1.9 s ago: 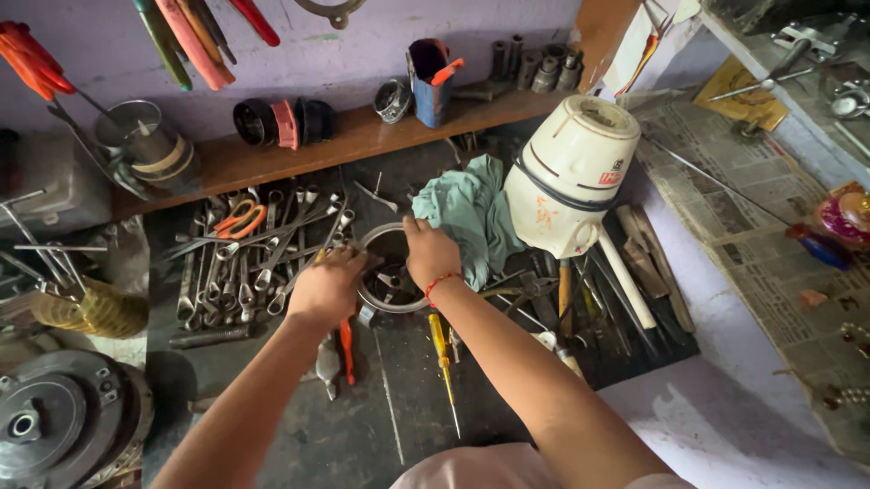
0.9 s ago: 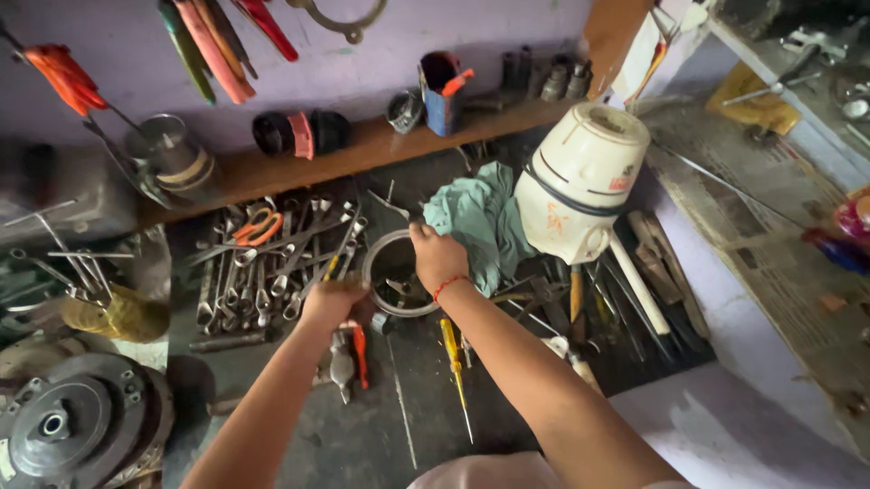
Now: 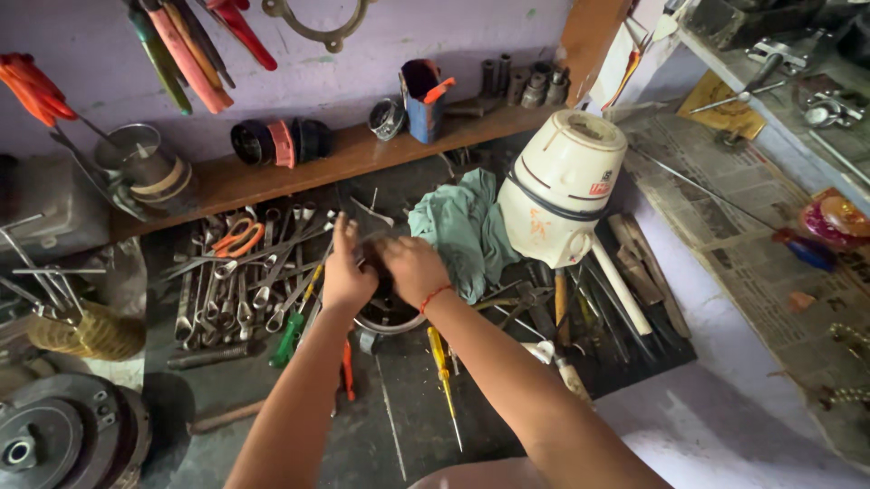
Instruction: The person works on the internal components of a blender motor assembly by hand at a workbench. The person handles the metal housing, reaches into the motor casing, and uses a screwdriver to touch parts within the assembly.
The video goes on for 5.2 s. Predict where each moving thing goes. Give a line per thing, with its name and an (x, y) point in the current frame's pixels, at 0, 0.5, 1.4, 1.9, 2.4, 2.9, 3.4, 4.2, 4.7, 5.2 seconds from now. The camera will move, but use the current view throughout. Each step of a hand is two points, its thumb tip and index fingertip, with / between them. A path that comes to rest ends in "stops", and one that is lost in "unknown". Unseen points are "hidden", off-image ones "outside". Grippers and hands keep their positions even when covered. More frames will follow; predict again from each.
small dark piece of sandpaper: (370, 250) (370, 258) (364, 244) (363, 241) (364, 244) (398, 234) (393, 232) (364, 245) stops
left hand: (362, 264)/(337, 212) (353, 263)/(343, 266) (353, 261)/(345, 259) (352, 260)/(348, 259) (350, 263)/(345, 261) (342, 265)/(340, 266) (343, 264)/(338, 266) (353, 251)/(340, 251) (358, 250)/(347, 263) (359, 248)/(351, 261)

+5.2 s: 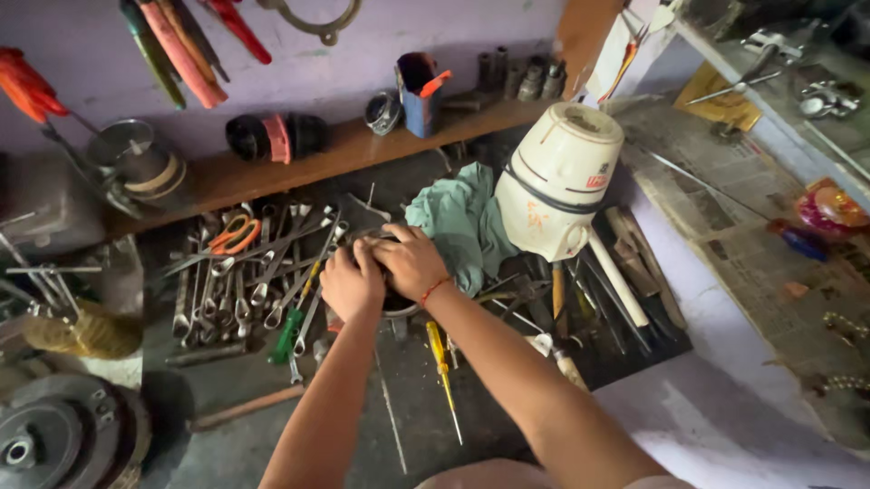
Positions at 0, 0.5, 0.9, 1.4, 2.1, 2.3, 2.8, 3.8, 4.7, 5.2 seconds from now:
small dark piece of sandpaper: (371, 238) (375, 233) (397, 227) (399, 226) (376, 235) (372, 234) (369, 235) (399, 223) (394, 224) (382, 238)
right hand: (393, 254)/(372, 241) (398, 256)/(380, 236) (396, 250)/(382, 231) (400, 249)/(388, 229) (394, 255)/(382, 239) (392, 259)/(381, 246) (391, 259)/(379, 242) (400, 244)/(390, 235) (398, 249)/(392, 241) (394, 249)/(392, 245)

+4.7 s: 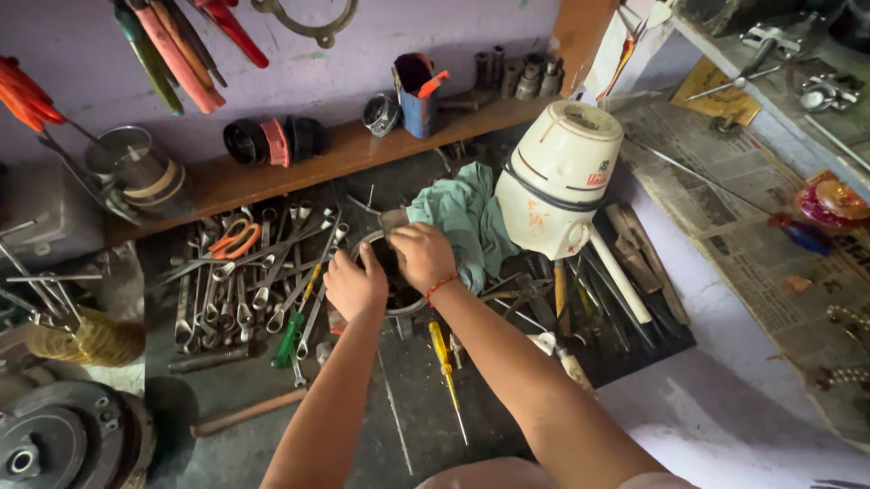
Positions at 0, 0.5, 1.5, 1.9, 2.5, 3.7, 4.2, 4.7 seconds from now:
small dark piece of sandpaper: (393, 220) (381, 234) (389, 225) (403, 223) (418, 231) (380, 247) (400, 223) (402, 220)
left hand: (367, 245)/(351, 261) (369, 247)/(355, 261) (366, 247)/(351, 261) (363, 263)/(351, 248) (375, 250)/(349, 258) (370, 262)/(362, 253) stops
right hand: (397, 245)/(391, 237) (393, 245)/(391, 241) (400, 242)/(395, 238) (403, 239)/(397, 236) (410, 226)/(409, 223) (387, 246)/(384, 235) (397, 243)/(382, 229) (400, 239)/(387, 227)

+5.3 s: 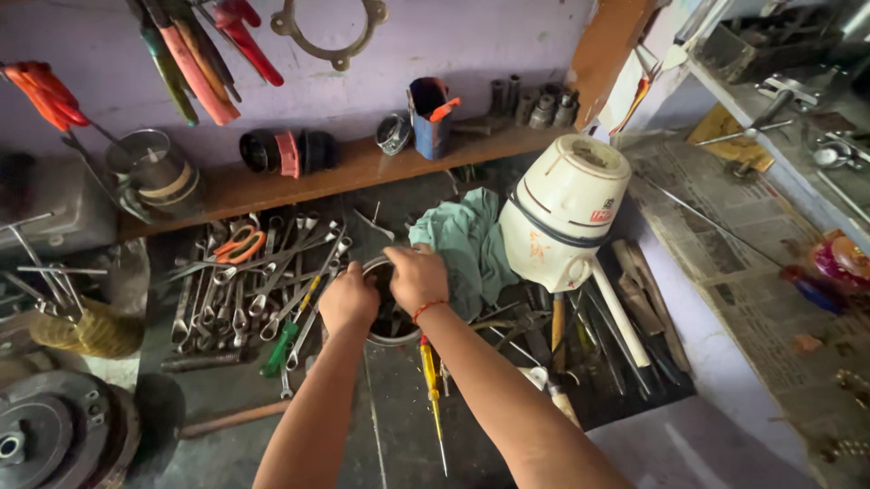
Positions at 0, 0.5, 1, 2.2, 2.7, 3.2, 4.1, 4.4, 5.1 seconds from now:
small dark piece of sandpaper: (401, 246) (405, 248) hidden (371, 248) (396, 254) (369, 257) (373, 267) (382, 264) (407, 252)
right hand: (398, 263)/(385, 245) (394, 266)/(383, 252) (397, 264)/(387, 247) (395, 274)/(379, 257) (394, 272)/(380, 259) (399, 278)/(386, 259) (400, 278)/(385, 261) (396, 285)/(379, 262) (405, 278)/(391, 260)

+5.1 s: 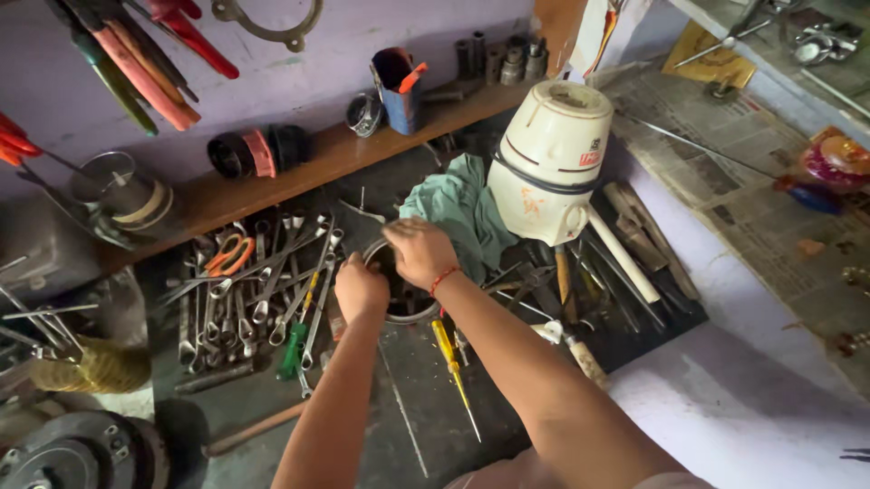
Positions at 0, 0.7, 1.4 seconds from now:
small dark piece of sandpaper: (396, 225) (372, 238) (359, 234)

